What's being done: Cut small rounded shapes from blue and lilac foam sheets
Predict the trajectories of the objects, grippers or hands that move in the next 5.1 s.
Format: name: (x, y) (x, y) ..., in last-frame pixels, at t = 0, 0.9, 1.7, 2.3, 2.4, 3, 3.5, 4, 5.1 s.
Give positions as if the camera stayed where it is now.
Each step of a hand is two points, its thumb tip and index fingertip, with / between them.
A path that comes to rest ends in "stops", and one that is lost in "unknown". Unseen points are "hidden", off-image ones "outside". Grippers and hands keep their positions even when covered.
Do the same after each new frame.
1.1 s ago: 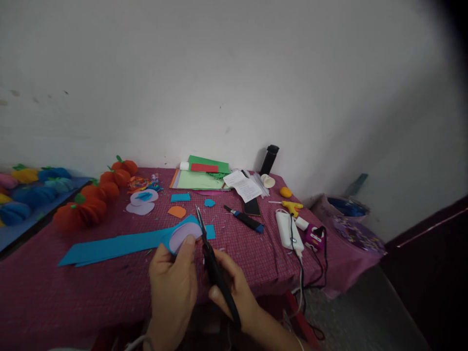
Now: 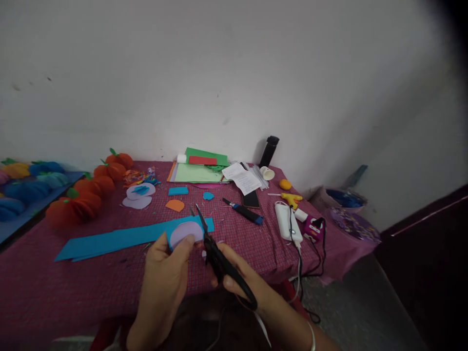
black-handled scissors: (218, 258) (219, 259) (227, 258) (237, 261) (238, 262) (245, 264) (247, 267) (250, 274) (261, 238)
rounded lilac foam piece: (186, 233) (186, 232) (188, 229) (193, 231) (193, 233) (195, 237) (195, 245) (193, 253) (213, 263)
small folded blue foam piece: (181, 224) (179, 223) (181, 218) (185, 220) (186, 221) (191, 223) (191, 230) (191, 237) (217, 257)
curved lilac foam offcut: (204, 255) (206, 256) (210, 256) (213, 255) (213, 255) (215, 254) (216, 253) (216, 253) hidden
left hand: (194, 233)/(188, 237) (194, 233)/(189, 234) (197, 233)/(192, 231) (200, 236)/(196, 237) (199, 238)/(196, 240) (203, 244)/(203, 242) (197, 253)/(198, 254) (192, 261)/(197, 264) (223, 269)/(216, 276)
right hand: (224, 286)/(205, 251) (215, 286)/(206, 253) (229, 287)/(213, 256) (235, 289)/(222, 258) (238, 291)/(224, 259) (246, 294)/(228, 261) (249, 300)/(232, 269) (251, 304)/(233, 278) (216, 270)/(223, 267)

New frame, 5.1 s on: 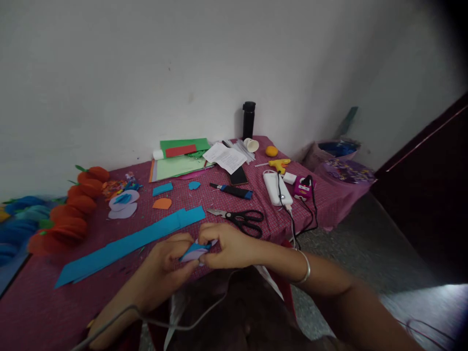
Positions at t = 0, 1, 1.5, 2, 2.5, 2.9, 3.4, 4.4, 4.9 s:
black-handled scissors: (237, 217) (236, 219) (240, 220) (216, 286) (222, 288) (226, 286) (227, 285) (231, 285) (233, 283)
rounded lilac foam piece: (193, 255) (167, 241) (141, 251) (143, 252) (178, 272) (183, 279) (184, 278) (179, 283) (178, 284)
small folded blue foam piece: (196, 249) (179, 242) (143, 237) (146, 236) (178, 255) (181, 259) (181, 258) (176, 262) (176, 263)
left hand: (202, 258)/(193, 268) (170, 238)/(164, 238) (141, 251)/(138, 258) (144, 249)/(139, 254) (179, 268)/(168, 290) (186, 275)/(172, 294) (188, 272)/(175, 291) (181, 277)/(164, 293) (183, 279)/(167, 293)
right hand: (200, 260)/(206, 255) (250, 227)/(241, 220) (243, 241)/(235, 211) (249, 317)/(204, 277) (250, 331)/(203, 275) (240, 329)/(206, 273) (240, 331)/(208, 272) (247, 331)/(213, 276) (247, 328)/(215, 279)

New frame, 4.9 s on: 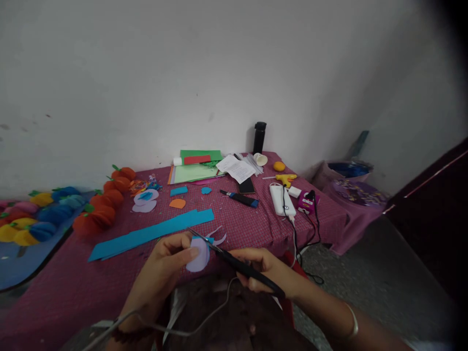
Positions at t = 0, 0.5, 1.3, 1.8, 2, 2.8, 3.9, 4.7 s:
black-handled scissors: (238, 264) (239, 267) (244, 268) (248, 267) (248, 267) (244, 221) (238, 215) (238, 215)
rounded lilac foam piece: (197, 254) (204, 259) (202, 261) (202, 264) (201, 264) hidden (204, 201) (202, 209)
small folded blue foam piece: (197, 239) (203, 244) (203, 246) (204, 250) (204, 250) (198, 240) (202, 213) hidden
left hand: (202, 250)/(189, 260) (208, 255)/(195, 262) (209, 256)/(197, 267) (209, 260)/(197, 265) (207, 260)/(197, 266) (189, 250)/(199, 246) (200, 194)/(200, 202) (198, 200)/(199, 210)
right hand: (247, 296)/(223, 262) (247, 297)/(223, 259) (252, 297)/(225, 260) (254, 293)/(228, 258) (254, 292)/(228, 258) (254, 230)/(243, 219) (203, 193)/(206, 198) (199, 198)/(204, 205)

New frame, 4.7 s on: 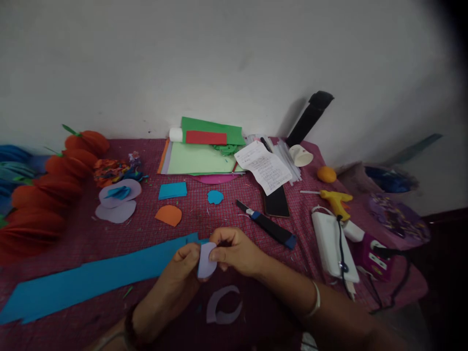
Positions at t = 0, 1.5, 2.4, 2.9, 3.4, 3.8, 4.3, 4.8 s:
rounded lilac foam piece: (207, 260) (238, 213) (229, 229) stops
long blue foam strips: (111, 274) (111, 274) (135, 264) (131, 267) (132, 278) (130, 258) (126, 270) (48, 328)
left hand: (203, 250)/(202, 264) (201, 218)/(199, 221) (140, 269)/(149, 243) (137, 276)/(143, 268) (124, 291)/(133, 284) (117, 320)/(134, 303) (87, 323)/(127, 292) outside
right hand: (207, 258)/(212, 254) (239, 213)/(233, 200) (232, 229)/(223, 216) (225, 227)/(219, 213) (156, 268)/(157, 271) (134, 267)/(130, 270) (116, 290)/(113, 282) (103, 336)/(114, 307)

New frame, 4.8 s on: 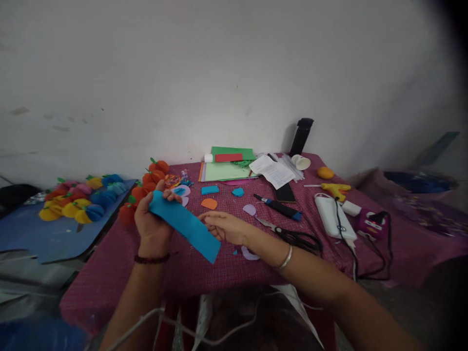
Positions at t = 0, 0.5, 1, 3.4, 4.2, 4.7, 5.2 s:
long blue foam strips: (179, 218) (180, 227) (181, 231) (165, 243) (194, 232) (185, 187) (193, 171)
left hand: (154, 192)/(161, 184) (153, 213)/(155, 212) (161, 214)/(165, 211) (132, 224)/(159, 215) (192, 191)/(202, 163) (199, 192)/(210, 163) (203, 169)/(214, 155)
right hand: (200, 221)/(198, 222) (193, 241)/(187, 220) (202, 222)/(191, 222) (201, 252)/(207, 258) (221, 253)/(196, 243) (207, 250)/(192, 234) (211, 240)/(200, 228)

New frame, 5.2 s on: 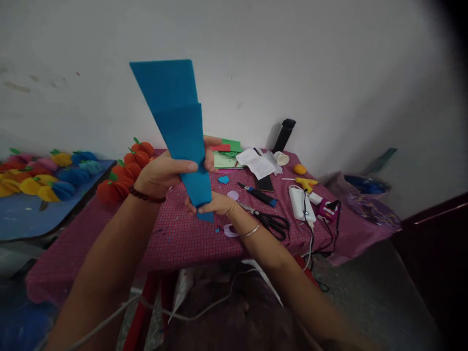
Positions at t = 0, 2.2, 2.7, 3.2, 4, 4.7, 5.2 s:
long blue foam strips: (187, 146) (218, 274) (258, 256) (260, 263) (251, 262) (256, 252) (258, 252)
left hand: (197, 144)/(207, 135) (235, 289)/(232, 279) (264, 274)/(269, 271) (267, 286)/(271, 278) (264, 286)/(270, 272) (264, 271)/(262, 259) (265, 268)/(262, 266)

